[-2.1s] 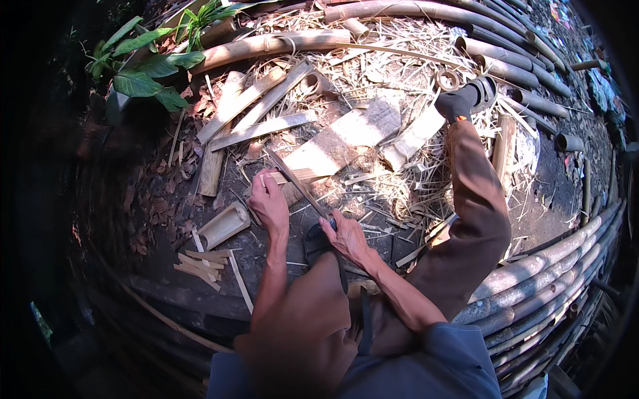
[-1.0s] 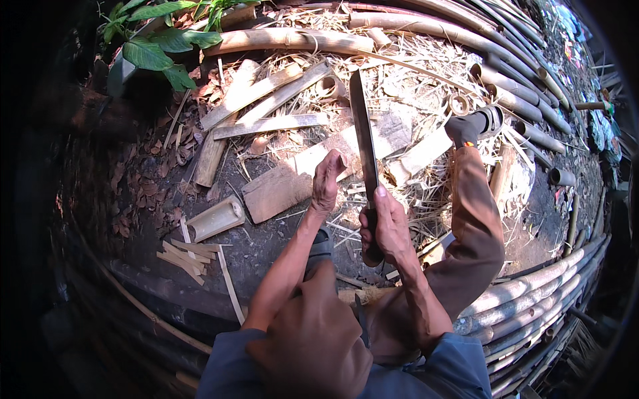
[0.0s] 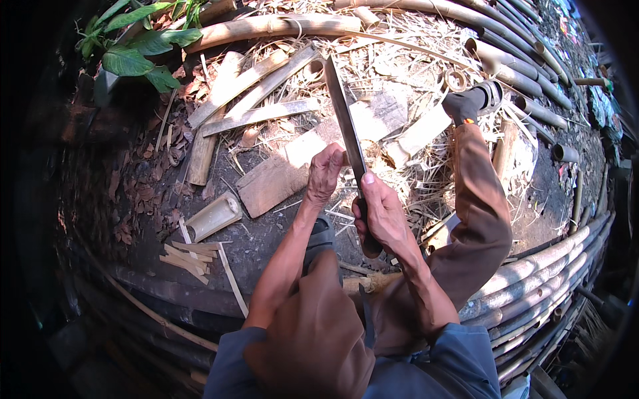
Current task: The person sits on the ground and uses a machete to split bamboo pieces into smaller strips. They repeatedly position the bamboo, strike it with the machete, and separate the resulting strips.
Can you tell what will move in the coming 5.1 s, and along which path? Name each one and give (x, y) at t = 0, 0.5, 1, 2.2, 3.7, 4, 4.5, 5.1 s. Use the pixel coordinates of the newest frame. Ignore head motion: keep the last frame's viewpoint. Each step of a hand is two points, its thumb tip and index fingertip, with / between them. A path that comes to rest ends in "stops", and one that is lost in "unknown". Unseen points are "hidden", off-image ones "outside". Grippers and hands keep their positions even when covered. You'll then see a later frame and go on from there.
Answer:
machete with dark handle: (352, 150) (345, 131) (339, 130) (324, 129) (337, 155) (329, 153) (339, 158) (344, 176)
short flat bamboo slat: (341, 159) (341, 149) (334, 150) (352, 157) (401, 216) stops
pale thin bamboo strip: hidden hidden hidden (323, 157) (323, 157) (332, 168) (307, 170) (298, 184)
left hand: (340, 148)/(346, 162) (339, 139)/(347, 152) (316, 137)/(324, 119) (296, 181)/(295, 171) (340, 200)/(292, 143) (304, 145)/(305, 138) (317, 165)/(321, 166) (294, 193)/(291, 196)
right hand: (366, 175)/(349, 179) (359, 173)/(353, 151) (351, 169)/(348, 153) (345, 173)/(355, 144) (342, 189)/(347, 181) (341, 188)/(345, 180) (350, 191)/(355, 183) (374, 196)/(372, 186)

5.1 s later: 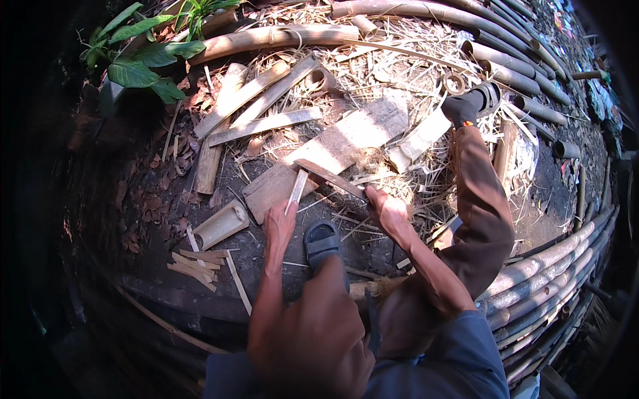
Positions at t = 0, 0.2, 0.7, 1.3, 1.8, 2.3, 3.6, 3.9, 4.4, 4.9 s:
machete with dark handle: (341, 183) (380, 144) (458, 136) (359, 173) (331, 189) (308, 185) (301, 186) (314, 189) (326, 189) (305, 192)
short flat bamboo slat: (400, 217) (400, 217) (400, 217) (271, 154) (286, 175) (287, 178) (291, 177) (294, 175) (300, 175) (291, 183)
pale thin bamboo strip: (297, 192) (246, 137) (262, 126) stops
left hand: (294, 201)/(291, 204) (259, 158)/(238, 142) (385, 219)/(388, 215) (278, 145)/(272, 133) (238, 163)/(252, 158) (251, 166)/(264, 172) (253, 166)/(269, 175) (252, 163)/(269, 170) (254, 164)/(271, 171) (260, 174)/(271, 182)
right hand: (372, 200)/(370, 190) (405, 188)/(406, 173) (442, 174)/(444, 168) (364, 208)/(369, 191) (342, 218)/(348, 213) (324, 221)/(333, 223) (323, 218)/(329, 219) (329, 216)/(335, 217) (336, 216)/(341, 216) (325, 224)/(334, 227)

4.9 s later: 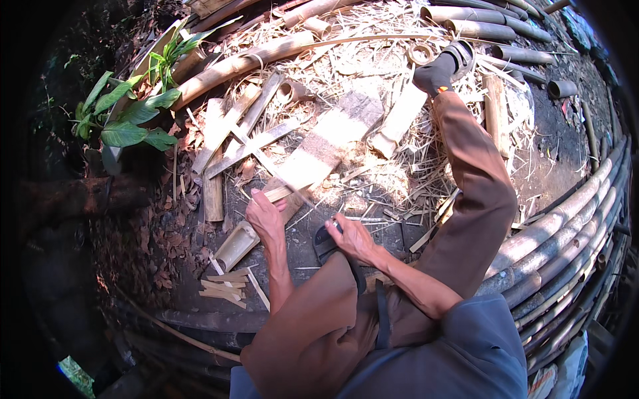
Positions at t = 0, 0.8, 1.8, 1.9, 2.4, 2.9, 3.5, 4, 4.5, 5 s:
machete with dark handle: (304, 198) (340, 190) (326, 197) (324, 195) (363, 158) (311, 151) (287, 158) (292, 140) (318, 156) (316, 160)
short flat bamboo slat: (280, 194) (245, 264) hidden hidden hidden hidden hidden hidden hidden hidden
wide curved bamboo section: (398, 121) (398, 121) (403, 115) (403, 114) (298, 128) (305, 160) (301, 158) (298, 153) (317, 145) (313, 137)
left hand: (255, 191)/(271, 196) (249, 264)/(247, 254) (402, 156)/(395, 138) (394, 150)/(389, 136) (311, 134)/(294, 117) (312, 167)/(307, 159) (306, 169)/(304, 162) (298, 184)/(271, 166) (300, 227)/(294, 218) (296, 160)/(294, 154)
right hand: (328, 224)/(339, 225) (356, 209)/(362, 215) (347, 224)/(347, 216) (347, 223)/(347, 216) (369, 189)/(371, 194) (340, 193)/(336, 181) (312, 194)/(316, 177) (314, 173)/(323, 170) (334, 176)/(348, 182) (327, 177)/(335, 185)

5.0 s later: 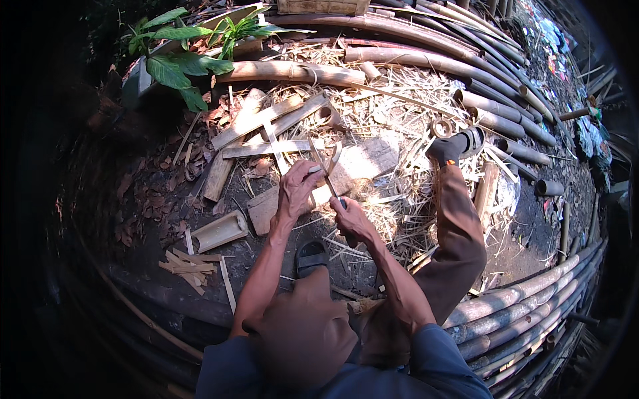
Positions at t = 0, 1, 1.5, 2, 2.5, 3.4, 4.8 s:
machete with dark handle: (327, 182) (339, 188) (327, 206) (325, 208) (316, 197) (336, 197) (370, 159)
wide curved bamboo section: (333, 162) (374, 158) stops
bamboo slat with dark skin: (316, 172) (297, 189) (297, 191) (296, 185) (297, 177) (320, 170) (287, 222)
left hand: (320, 174)/(319, 168) (273, 184)/(273, 183) (281, 186)/(280, 186) (273, 174)/(269, 164) (281, 176)/(277, 171) (308, 161)/(303, 153) (288, 226)/(294, 215)
right hand: (332, 200)/(335, 210) (340, 211)/(345, 219) (334, 230)/(342, 236) (331, 228)/(337, 239) (320, 224)/(327, 232) (338, 221)/(340, 232) (375, 195)/(376, 197)

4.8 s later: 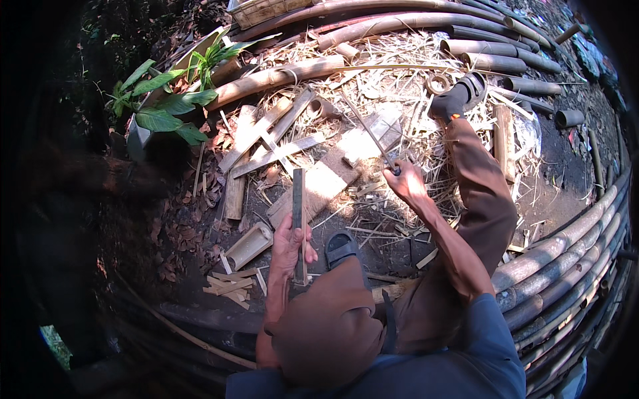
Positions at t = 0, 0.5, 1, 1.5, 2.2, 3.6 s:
machete with dark handle: (372, 138) (364, 189) (296, 191) (293, 196) (341, 186) (309, 182)
bamboo slat with dark skin: (300, 221) (304, 177) (304, 187) (303, 188) (313, 182) (307, 222)
left hand: (300, 226)/(307, 213) (292, 168)/(287, 164) (280, 184)/(290, 190) (279, 186)/(290, 197) (288, 176)/(299, 186) (311, 222)/(309, 204)
right hand: (388, 172)/(391, 173) (374, 225)/(376, 201) (316, 220)/(325, 217) (320, 224)/(330, 225) (351, 207)/(359, 207) (352, 195)/(357, 188)

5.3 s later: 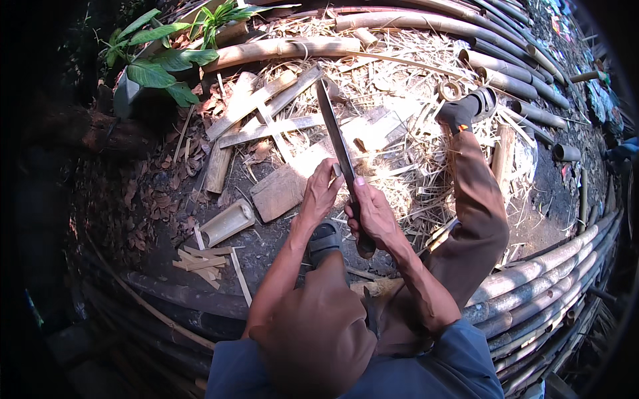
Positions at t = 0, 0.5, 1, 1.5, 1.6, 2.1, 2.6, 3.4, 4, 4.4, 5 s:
machete with dark handle: (342, 160) (341, 156) (341, 158) (334, 150) (329, 139) (309, 143) (291, 160) (312, 182) (355, 172) (343, 151) (344, 153)
bamboo slat with dark skin: (336, 171) (337, 165) (337, 165) (333, 162) (328, 161) (313, 167) (304, 178) (304, 168) (304, 157) (335, 163) (340, 162)
left hand: (343, 177)/(338, 168) (342, 171)/(337, 163) (343, 170)/(339, 163) (337, 169)/(334, 161) (336, 167)/(332, 160) (330, 166)/(325, 160) (296, 172)/(294, 183) (277, 165)/(282, 176) (304, 156)/(297, 141) (342, 166)/(338, 160) (344, 170)/(340, 156)
right hand: (358, 178)/(347, 199) (357, 176)/(343, 192) (356, 176)/(342, 184) (344, 180)/(338, 162) (341, 181)/(337, 163) (329, 188)/(328, 161) (317, 201)/(330, 171) (338, 207)/(337, 210) (362, 194)/(360, 180) (358, 171)/(347, 190) (358, 172)/(348, 192)

